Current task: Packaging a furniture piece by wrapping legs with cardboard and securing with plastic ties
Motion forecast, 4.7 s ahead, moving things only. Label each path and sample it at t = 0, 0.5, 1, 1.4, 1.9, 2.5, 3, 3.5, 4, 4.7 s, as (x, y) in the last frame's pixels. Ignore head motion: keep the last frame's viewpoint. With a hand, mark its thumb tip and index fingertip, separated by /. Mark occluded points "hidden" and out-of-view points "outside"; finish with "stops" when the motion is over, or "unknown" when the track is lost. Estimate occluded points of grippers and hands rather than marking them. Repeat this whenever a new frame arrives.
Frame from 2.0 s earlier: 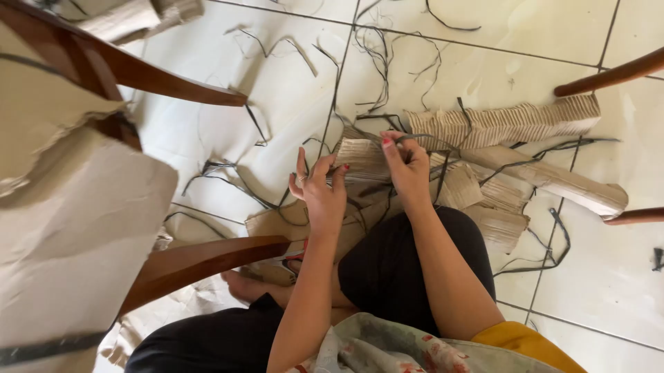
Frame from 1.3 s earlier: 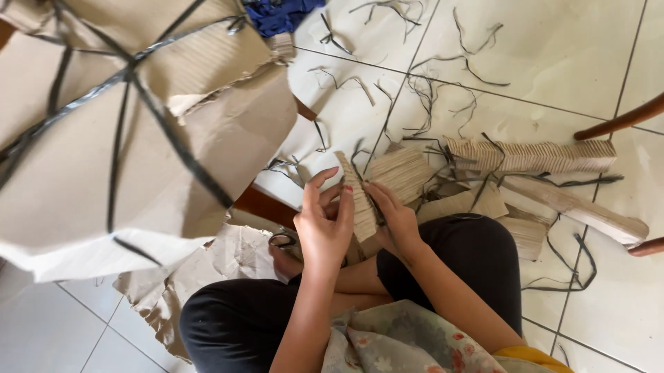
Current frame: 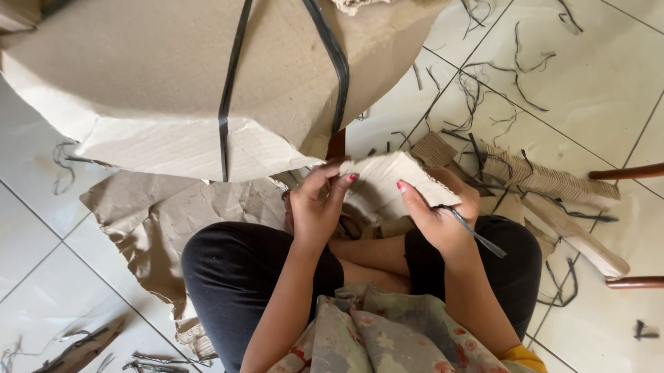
wooden chair with cardboard-wrapped seat: (218, 67) (218, 67) (218, 67) (218, 67) (218, 67) (218, 67) (243, 68) (238, 45) (232, 38) (214, 69)
corrugated cardboard strip: (394, 184) (405, 180) (387, 155) (372, 178) (385, 171) (368, 169) (336, 165) (324, 169) (284, 170) (303, 171)
black plastic tie: (469, 228) (480, 230) (420, 204) (389, 186) (399, 202) hidden hidden hidden hidden hidden
left hand: (352, 174)/(346, 166) (365, 162)/(352, 158) (361, 184)/(357, 163) (363, 183)/(367, 177) (356, 177)/(329, 173) (352, 178)/(344, 160) (274, 116)/(276, 110) (275, 103)/(253, 86) (222, 112)/(188, 91) (281, 158)/(263, 151)
right hand: (400, 184)/(418, 184) (408, 175)/(423, 170) (375, 163)/(407, 131) (401, 164)/(415, 151) (409, 163)/(439, 145) (393, 162)/(397, 160) (358, 144)/(379, 137) (335, 133)/(343, 134) (290, 143)/(300, 134) (309, 127)/(326, 124)

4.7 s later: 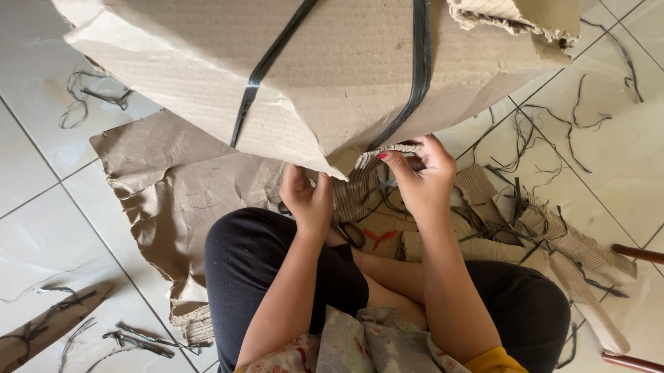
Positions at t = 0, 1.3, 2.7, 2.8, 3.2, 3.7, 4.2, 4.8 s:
corrugated cardboard strip: (355, 184) (369, 176) (351, 184) (350, 180) (354, 181) (367, 176) (369, 178) (364, 192)
black plastic tie: hidden (461, 159) (389, 152) (389, 149) (404, 161) (449, 149) (403, 168) (446, 138)
left hand: (330, 164)/(314, 152) (361, 164)/(324, 143) (322, 131)/(312, 117) (322, 130)/(311, 117) (331, 139)/(323, 133) (346, 169)/(348, 171) (373, 159)/(345, 166) (345, 158)/(328, 133)
right hand: (383, 145)/(399, 146) (483, 157)/(460, 159) (336, 146)/(357, 146) (341, 150)/(355, 132) (373, 154)/(385, 145) (462, 159)/(461, 159) (390, 154)/(403, 169) (360, 162)/(377, 131)

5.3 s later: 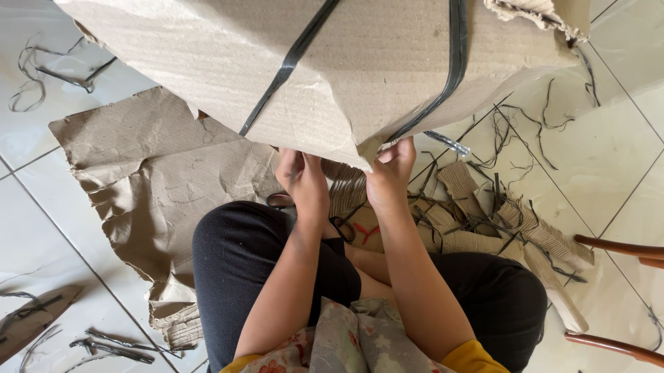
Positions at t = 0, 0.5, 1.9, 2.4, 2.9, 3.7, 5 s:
corrugated cardboard strip: (348, 184) (356, 192) (385, 140) (384, 143) (385, 145) (380, 160) (354, 187)
black plastic tie: (436, 138) (425, 153) (416, 168) (402, 192) (398, 175) (396, 154) (377, 169)
left hand: (310, 142)/(307, 128) (364, 170)/(359, 165) (383, 153)/(398, 142) (391, 163)/(402, 153) (382, 166)/(395, 165) (377, 161)/(394, 166) (334, 141)/(329, 131)
right hand: (349, 153)/(381, 118) (406, 147)/(393, 133) (434, 149)/(407, 148) (383, 181)/(386, 176) (404, 159)/(395, 159) (393, 156)/(386, 160) (383, 159)/(390, 177)

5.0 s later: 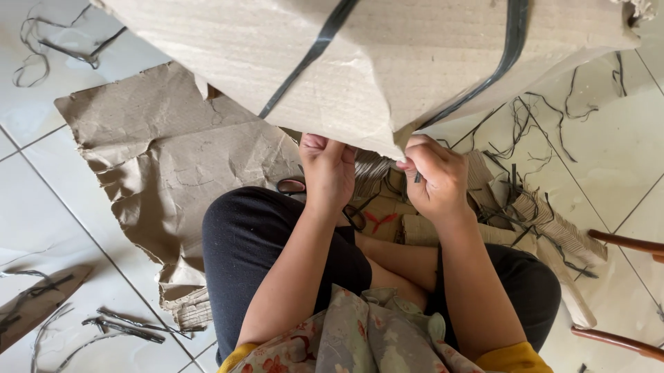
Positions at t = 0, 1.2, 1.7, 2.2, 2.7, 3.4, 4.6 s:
black plastic tie: (389, 161) (372, 167) (371, 151) (374, 152) (378, 151) (379, 155) (400, 141)
left hand: (343, 129)/(338, 119) (376, 150)/(373, 147) (370, 133)/(362, 138) (371, 142)/(351, 136) (364, 143)/(343, 149) (360, 159)/(331, 130) (351, 155)/(296, 164)
right hand: (397, 150)/(403, 169) (378, 168)/(375, 163) (384, 144)/(386, 140) (391, 141)/(389, 130) (386, 147)/(382, 148) (377, 155)/(376, 150) (397, 146)/(390, 155)

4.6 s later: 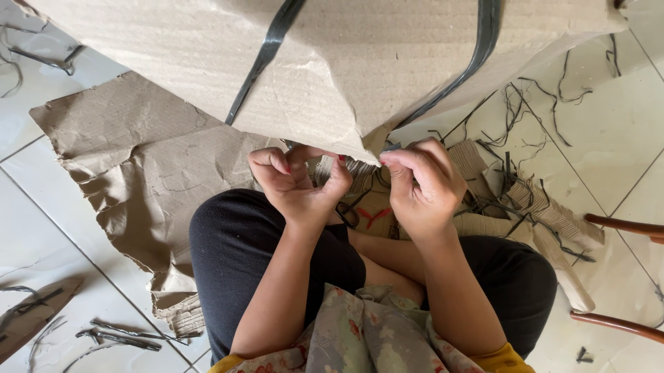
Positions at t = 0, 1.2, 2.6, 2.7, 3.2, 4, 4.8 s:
black plastic tie: (382, 153) (398, 110) stops
black plastic tie: hidden (362, 183) (398, 272) (411, 296) (416, 303) (331, 178) (390, 138)
left hand: (342, 158)/(286, 170) (379, 221)/(385, 212) (353, 208)/(352, 195) (351, 210)/(349, 198) (330, 227)/(324, 220) (348, 180)/(362, 188) (254, 144)/(272, 140)
right hand: (388, 149)/(382, 158) (372, 208)/(370, 202) (422, 314)/(417, 308) (434, 340)/(430, 336) (442, 315)/(426, 309) (360, 207)/(361, 182) (417, 142)/(412, 139)

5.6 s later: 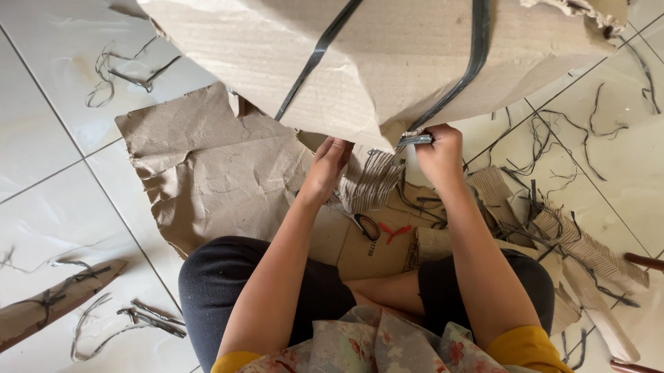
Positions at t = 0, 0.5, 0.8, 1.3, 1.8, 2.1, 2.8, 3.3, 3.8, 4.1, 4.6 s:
black plastic tie: (389, 148) (347, 137) (370, 158) (369, 194) (360, 186) (362, 191) (373, 202) (369, 190) (374, 198) (368, 204) (342, 181)
left hand: (337, 138)/(343, 131) (315, 132)/(315, 120) (313, 165)/(317, 151) (343, 198)/(349, 190) (350, 184)/(356, 188) (358, 197)/(354, 197) (371, 197)/(379, 199) (368, 186)/(371, 180) (347, 182)/(339, 177) (359, 200)/(365, 207) (330, 169)/(345, 176)
right hand: (419, 134)/(421, 150) (415, 148)/(414, 157) (413, 174)/(405, 168) (385, 202)/(378, 197) (380, 203)/(374, 196) (375, 207)/(370, 203) (380, 209)/(382, 189) (380, 200)/(372, 198) (378, 203)/(378, 205) (374, 208)/(371, 205) (359, 217)/(357, 224)

